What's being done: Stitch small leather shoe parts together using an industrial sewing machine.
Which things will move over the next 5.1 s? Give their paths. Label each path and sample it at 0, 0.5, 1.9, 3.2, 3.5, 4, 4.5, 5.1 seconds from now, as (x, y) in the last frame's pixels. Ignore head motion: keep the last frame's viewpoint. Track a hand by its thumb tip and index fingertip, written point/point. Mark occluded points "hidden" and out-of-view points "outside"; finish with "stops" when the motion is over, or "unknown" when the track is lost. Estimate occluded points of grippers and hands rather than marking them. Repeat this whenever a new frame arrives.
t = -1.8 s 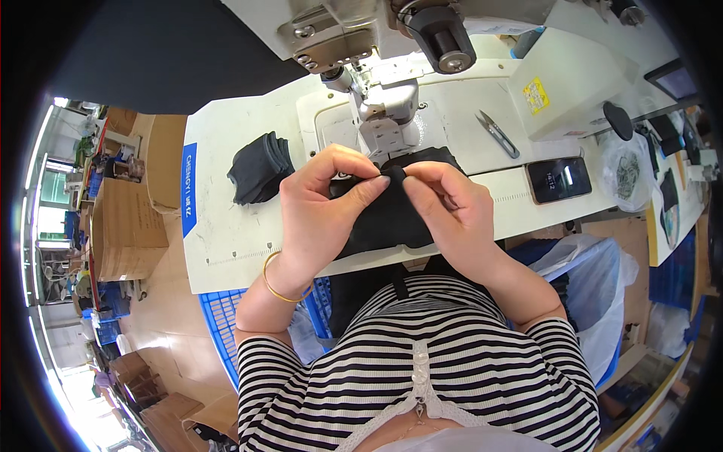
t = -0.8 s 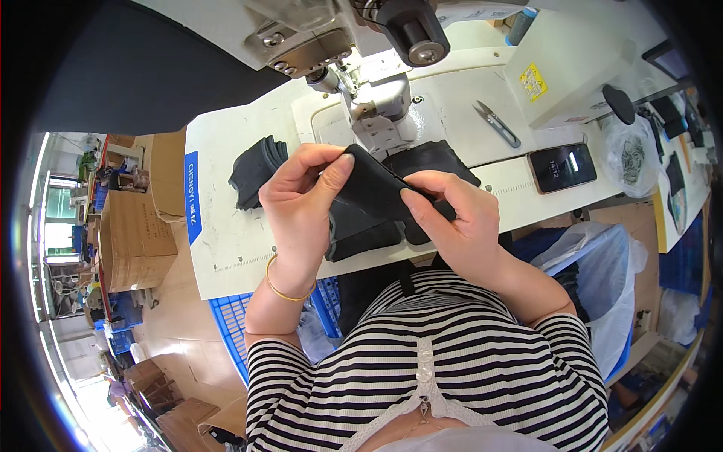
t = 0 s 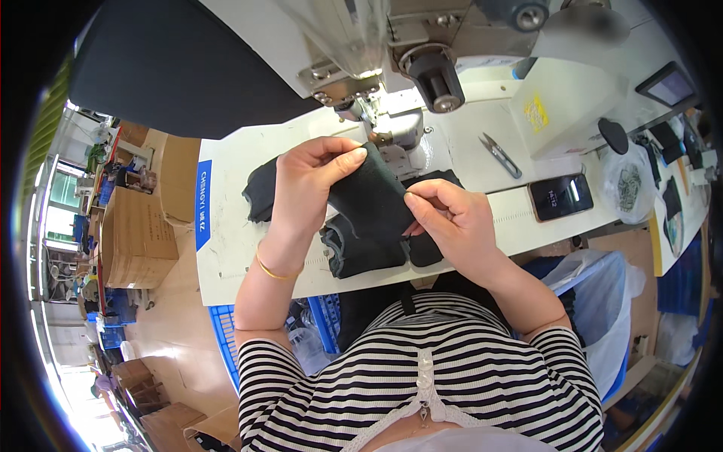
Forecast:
black leather shoe part with lining: (368, 194) (366, 174) (358, 162) (373, 142) (371, 140) (370, 138) (370, 136) (366, 131)
left hand: (353, 153)/(353, 143) (358, 125)/(355, 117) (351, 115)/(354, 103) (379, 166)/(365, 139) (376, 161)/(370, 148) (373, 171)/(386, 159) (366, 170)/(377, 156) (359, 158)/(370, 147)
right hand: (410, 203)/(404, 199) (409, 171)/(400, 175) (400, 174)/(392, 175) (397, 161)/(391, 151) (398, 158)/(393, 158) (399, 157)/(393, 164) (395, 160)/(395, 170) (390, 147)/(386, 162)

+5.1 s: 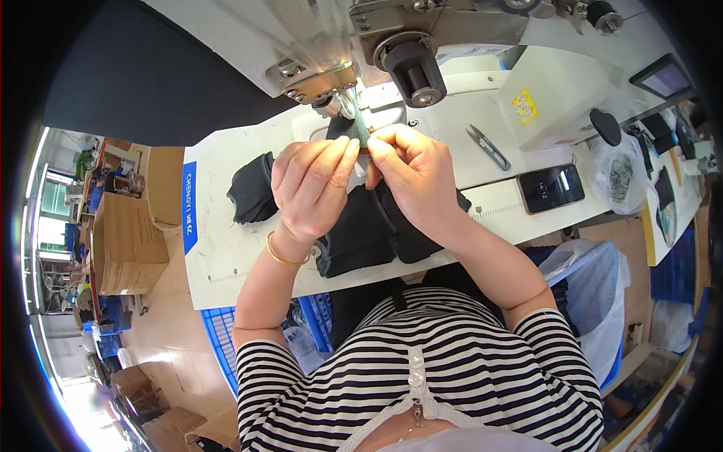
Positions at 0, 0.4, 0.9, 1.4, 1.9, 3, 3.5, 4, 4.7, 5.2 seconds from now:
black leather shoe part with lining: (348, 128) (343, 117) (342, 129) (335, 125) (322, 127) (250, 193) stops
black leather shoe part with lining: hidden hidden hidden hidden (417, 211) (417, 211) (418, 210) (384, 233) (383, 230) (383, 227)
left hand: (342, 156)/(352, 144) (337, 140)/(344, 121) (332, 128)/(339, 114) (331, 122)/(336, 117) (320, 129)/(322, 111) (356, 205)/(345, 193) (358, 196)/(353, 188) (367, 216)/(362, 208) (374, 217)/(369, 207) (380, 208)/(378, 195)
right hand: (373, 144)/(370, 159) (374, 150)/(366, 158) (360, 170)/(357, 182) (348, 197)/(344, 201) (428, 197)/(444, 172) (446, 190)/(447, 184) (444, 192)/(445, 183) (403, 215)/(399, 202) (401, 212)/(399, 203) (400, 210)/(398, 198)

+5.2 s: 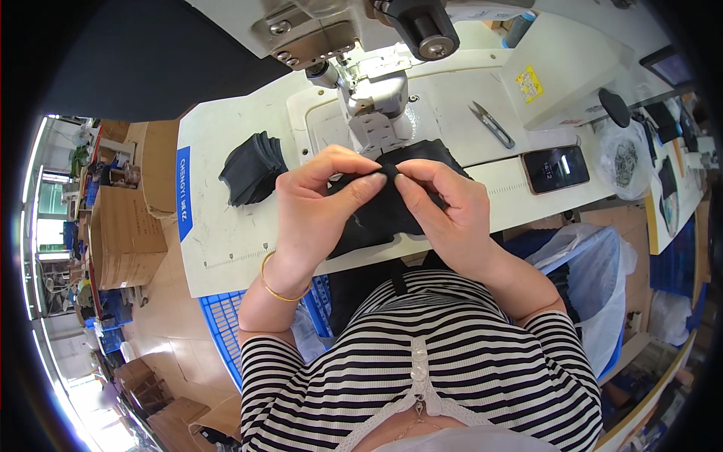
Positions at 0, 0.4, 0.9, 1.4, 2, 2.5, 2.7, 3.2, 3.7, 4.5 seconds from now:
black leather shoe part with lining: (384, 205) (364, 190) (358, 177) (349, 147) (346, 149) (341, 144) (340, 144) (333, 132) (330, 124) (355, 118)
left hand: (380, 184)/(378, 171) (343, 162)/(339, 147) (343, 140)/(341, 128) (341, 93)/(338, 89) (337, 98)/(331, 89) (332, 96)/(320, 88) (332, 93)/(327, 80) (314, 76)/(316, 58) (311, 78)/(309, 63) (365, 138)/(353, 109)
right hand: (402, 186)/(399, 173) (407, 191)/(407, 181) (401, 179)/(397, 175) (392, 136)/(383, 143) (388, 140)/(379, 146) (385, 147)/(374, 147) (385, 155)/(376, 153) (377, 134)/(368, 135) (367, 121)/(356, 122) (387, 130)/(375, 129)

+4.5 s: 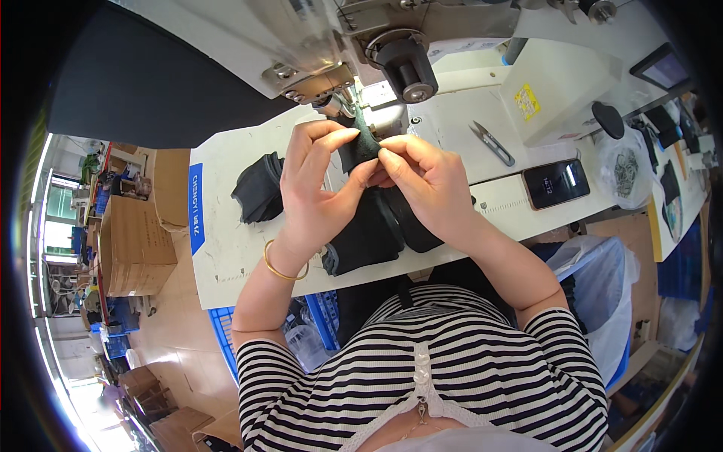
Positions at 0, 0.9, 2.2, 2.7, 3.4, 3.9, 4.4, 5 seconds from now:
black leather shoe part with lining: (358, 144) (339, 134) (350, 127) (352, 120) (343, 119) (346, 121) (331, 120) (260, 193)
left hand: (368, 162)/(355, 135) (353, 167)/(366, 155) (346, 163)/(355, 145) (340, 152)/(349, 127) (339, 127)/(342, 116) (337, 124)/(341, 115) (313, 134)/(317, 106) (362, 214)/(343, 196)
right hand: (388, 154)/(377, 153) (383, 158)/(377, 163) (375, 144)/(371, 157) (375, 151)/(365, 157) (364, 173)/(361, 185) (367, 195)/(365, 203) (429, 202)/(445, 171) (429, 188)/(445, 164)

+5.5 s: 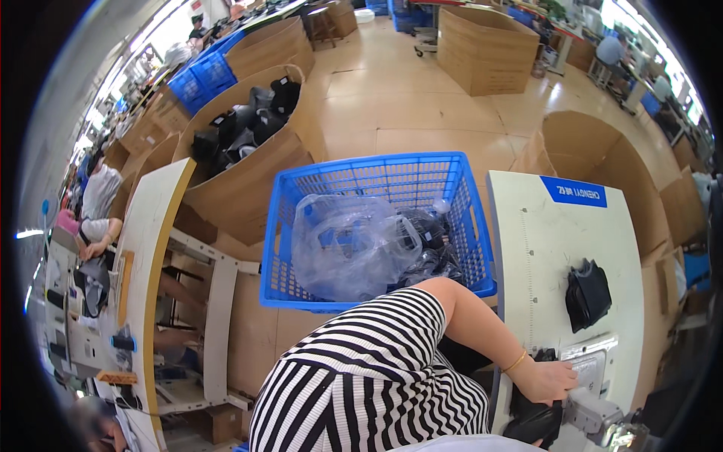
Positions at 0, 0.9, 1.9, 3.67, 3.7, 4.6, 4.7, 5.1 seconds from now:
black leather shoe part with lining: hidden hidden (550, 439) (566, 434) (566, 434) (570, 428) (574, 423) (589, 416)
left hand: (545, 407)/(554, 396) (559, 412)/(564, 410) (565, 435)/(572, 434) (589, 422)/(595, 420) (589, 422)/(595, 420) (596, 423)/(599, 421) (600, 419)/(604, 416) (615, 411)/(617, 408)
right hand: (536, 441)/outside outside (554, 446)/(561, 443) outside outside (559, 448)/(558, 444) (565, 445)/(564, 439) (583, 439)/(580, 430)

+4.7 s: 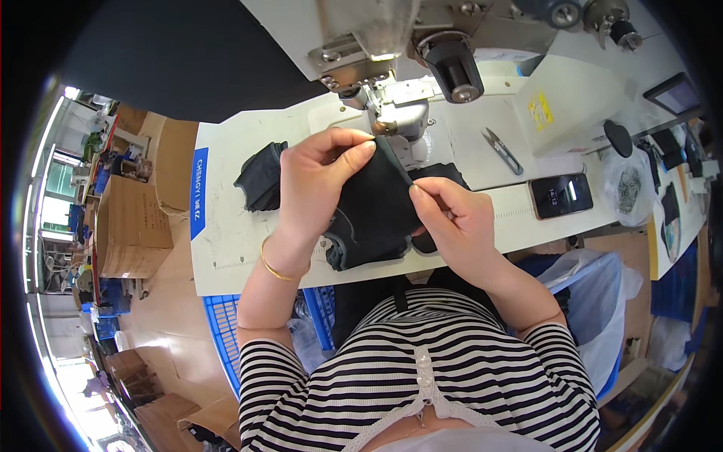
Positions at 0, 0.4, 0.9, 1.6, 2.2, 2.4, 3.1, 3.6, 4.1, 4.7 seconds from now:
black leather shoe part with lining: (374, 200) (366, 171) (365, 170) (358, 169) (350, 154) (354, 148) (370, 141) (361, 126) stops
left hand: (369, 149)/(369, 139) (363, 116)/(361, 112) (361, 117)/(358, 109) (357, 117)/(356, 106) (351, 105)/(355, 89) (345, 96)/(346, 80) (373, 160)/(368, 124) (371, 167)/(384, 149) (369, 167)/(389, 155) (363, 163)/(379, 151)
right hand: (412, 196)/(408, 196) (406, 160)/(396, 167) (405, 162)/(395, 168) (404, 178)/(392, 180) (396, 157)/(385, 160) (394, 150)/(384, 151) (391, 160)/(386, 147) (400, 155)/(391, 164) stops

